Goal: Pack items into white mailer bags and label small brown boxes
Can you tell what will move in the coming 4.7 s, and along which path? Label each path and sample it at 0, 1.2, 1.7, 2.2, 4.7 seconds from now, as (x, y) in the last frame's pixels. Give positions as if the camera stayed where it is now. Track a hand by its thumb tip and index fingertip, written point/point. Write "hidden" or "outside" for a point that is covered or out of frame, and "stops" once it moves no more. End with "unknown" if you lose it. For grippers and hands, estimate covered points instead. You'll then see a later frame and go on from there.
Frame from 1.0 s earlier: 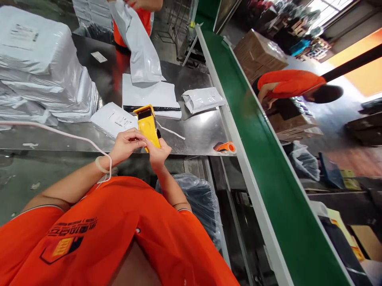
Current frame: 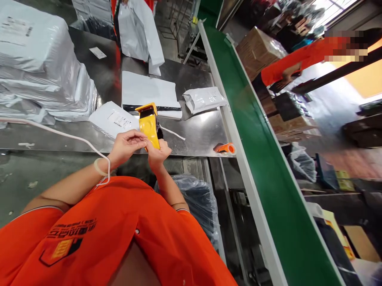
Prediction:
yellow tape dispenser: (149, 127) hidden (151, 155) (150, 157) hidden
white mailer package: (113, 121) (118, 125) (123, 126) (125, 126) (133, 135)
left hand: (151, 144)/(145, 139) (129, 143)/(122, 131) (131, 141)/(125, 132) (125, 156)/(133, 152) (128, 127)/(123, 128)

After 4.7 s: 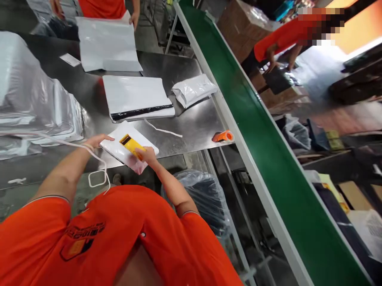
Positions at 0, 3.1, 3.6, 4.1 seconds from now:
white mailer package: (128, 148) (138, 145) (102, 88) outside
left hand: (121, 141)/(116, 141) (138, 158)/(135, 160) (128, 166)/(107, 120) outside

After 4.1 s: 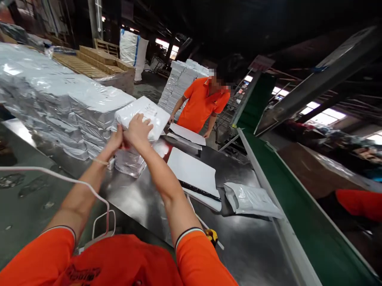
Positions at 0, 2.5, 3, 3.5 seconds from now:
white mailer package: (252, 199) (273, 195) (299, 209) (230, 225)
left hand: (124, 124)/(127, 132) (174, 205)/(166, 198) (192, 195)/(186, 188) (222, 220)/(217, 193)
right hand: (125, 128)/(136, 116) (246, 191)/(241, 195) (317, 206)/(312, 206) (209, 199)/(207, 197)

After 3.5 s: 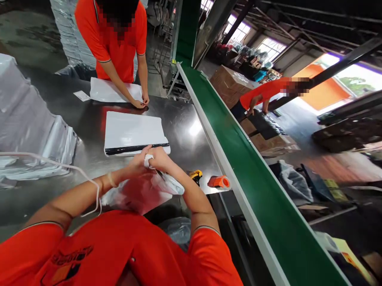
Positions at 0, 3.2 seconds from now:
white mailer package: (146, 187) (138, 180)
left hand: (159, 169)/(154, 145) (137, 162)/(138, 158)
right hand: (142, 159)/(140, 157) (141, 167)/(141, 166)

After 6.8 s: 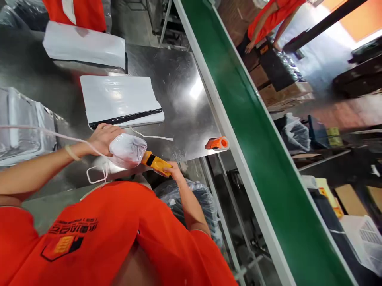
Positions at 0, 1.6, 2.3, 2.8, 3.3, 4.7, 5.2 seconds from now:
yellow tape dispenser: hidden (87, 177) (144, 189) (144, 199) (149, 192) (138, 159) (128, 133)
white mailer package: (127, 150) (107, 169) (97, 164) (110, 164) (115, 154) hidden hidden
left hand: (113, 153)/(125, 136) (87, 165)/(94, 143) (121, 187)/(133, 162) (96, 172)/(98, 133) (106, 162)/(115, 139) unknown

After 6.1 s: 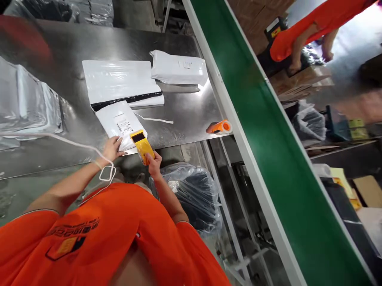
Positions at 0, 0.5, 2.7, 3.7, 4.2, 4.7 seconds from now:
yellow tape dispenser: (143, 147) (143, 159) (154, 160) (144, 147) (129, 147) (156, 177)
white mailer package: (121, 126) (124, 126) (132, 137) (118, 128) (123, 143) (123, 143)
left hand: (124, 151)/(123, 139) (123, 150)/(124, 139) (125, 141)/(129, 146) (111, 123)/(109, 115) (114, 122)/(109, 127) (112, 122)/(106, 128)
right hand: (144, 150)/(150, 158) (142, 161)/(150, 168) (155, 167)/(162, 171) (144, 151)/(151, 157) (128, 148)/(132, 153) (155, 180)/(163, 188)

